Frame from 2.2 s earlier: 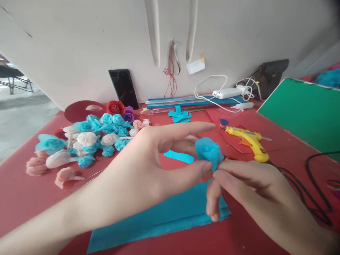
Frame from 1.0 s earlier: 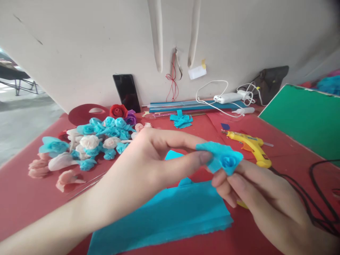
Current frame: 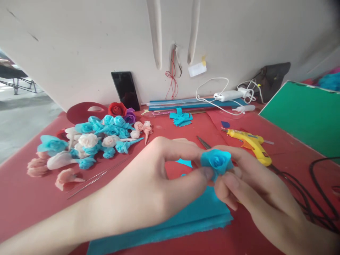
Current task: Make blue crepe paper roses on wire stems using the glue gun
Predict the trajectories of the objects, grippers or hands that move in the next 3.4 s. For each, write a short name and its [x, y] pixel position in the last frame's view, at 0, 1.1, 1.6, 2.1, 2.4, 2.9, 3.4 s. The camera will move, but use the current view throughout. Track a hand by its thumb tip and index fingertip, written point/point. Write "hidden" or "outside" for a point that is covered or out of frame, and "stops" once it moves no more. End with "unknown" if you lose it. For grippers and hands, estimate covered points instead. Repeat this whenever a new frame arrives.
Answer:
left hand: [211, 174]/[236, 194] [224, 189]/[234, 202] [222, 185]/[230, 197] [223, 176]/[234, 198] [219, 174]/[237, 186] [215, 174]/[222, 181] [213, 173]/[215, 186]
right hand: [219, 177]/[207, 162] [215, 181]/[240, 215] [218, 177]/[235, 216] [219, 177]/[229, 212] [215, 178]/[226, 212] [213, 183]/[227, 212] [218, 178]/[219, 199]

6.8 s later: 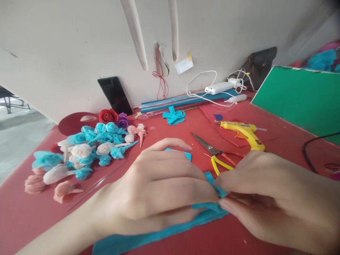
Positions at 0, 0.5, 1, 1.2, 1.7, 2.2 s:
blue crepe paper rose: [217, 191] [217, 192] [211, 188] [211, 187] [208, 183] [208, 181]
left hand: [205, 207]/[216, 205] [205, 197]/[214, 207] [204, 183]/[208, 198] [208, 185]/[209, 200] [208, 183]/[207, 195] [205, 182]/[208, 193]

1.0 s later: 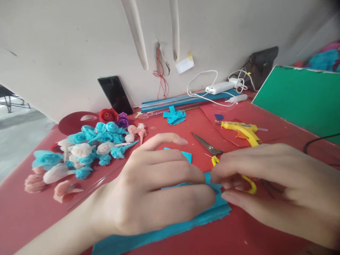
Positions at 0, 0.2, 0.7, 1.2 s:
blue crepe paper rose: [212, 188] [212, 187] [209, 183] [209, 182]

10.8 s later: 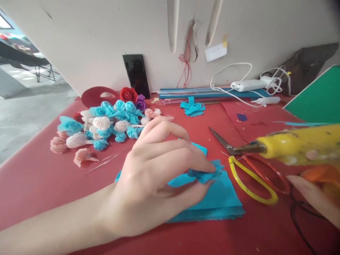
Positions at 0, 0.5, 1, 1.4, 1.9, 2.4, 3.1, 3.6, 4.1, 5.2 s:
blue crepe paper rose: [205, 174] [193, 150] [192, 154] [203, 168] [222, 192] [222, 191] [214, 187] [213, 181] [208, 172] [206, 168]
yellow hot glue gun: hidden [289, 127] [285, 135] outside stops
left hand: [206, 169]/[209, 175] [192, 152]/[194, 154] [190, 150]/[191, 155] [199, 162]/[205, 171] [203, 182]/[217, 199] [201, 185]/[212, 201] unknown

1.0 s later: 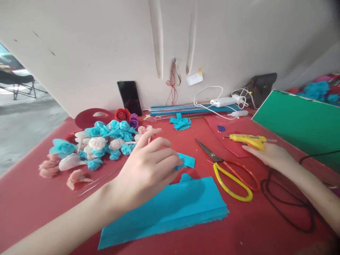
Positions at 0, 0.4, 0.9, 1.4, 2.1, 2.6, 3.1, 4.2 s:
blue crepe paper rose: [180, 164] [186, 174] [198, 188] [198, 189] [191, 185] [191, 181] [188, 176] [187, 174]
yellow hot glue gun: [253, 142] [264, 150] stops
left hand: [178, 161]/[180, 166] [183, 170]/[187, 176] [183, 182]/[194, 193] [184, 186]/[193, 197] [198, 186]/[194, 186] [199, 185]/[195, 183] [186, 184]/[194, 165] [191, 181]/[197, 165]
right hand: [247, 142]/[247, 144] [243, 153]/[230, 152] [202, 180]/[192, 179] [209, 184]/[203, 195] [217, 185]/[210, 193] [219, 184]/[211, 192] [216, 183]/[209, 190] [211, 184]/[203, 189]

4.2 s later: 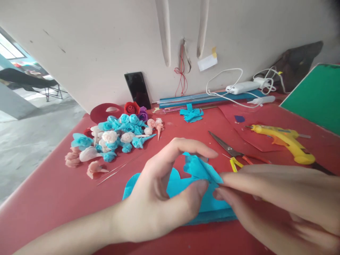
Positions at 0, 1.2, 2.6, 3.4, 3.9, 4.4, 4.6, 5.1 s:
blue crepe paper rose: [202, 171] [205, 154] [200, 158] [196, 156] [200, 170] [203, 174] [202, 173] [196, 160]
left hand: [207, 180]/[215, 161] [215, 172]/[224, 169] [214, 179]/[217, 184] [211, 171]/[212, 172] [211, 178]/[222, 171] [212, 181]/[221, 174] [213, 181]/[219, 174] [212, 177]/[216, 177]
right hand: [233, 184]/[223, 190] [219, 171]/[206, 168] [218, 172]/[206, 177] [219, 175]/[211, 162] [240, 175]/[227, 181] [236, 174]/[218, 176] [247, 175]/[224, 176] [206, 179]/[205, 179]

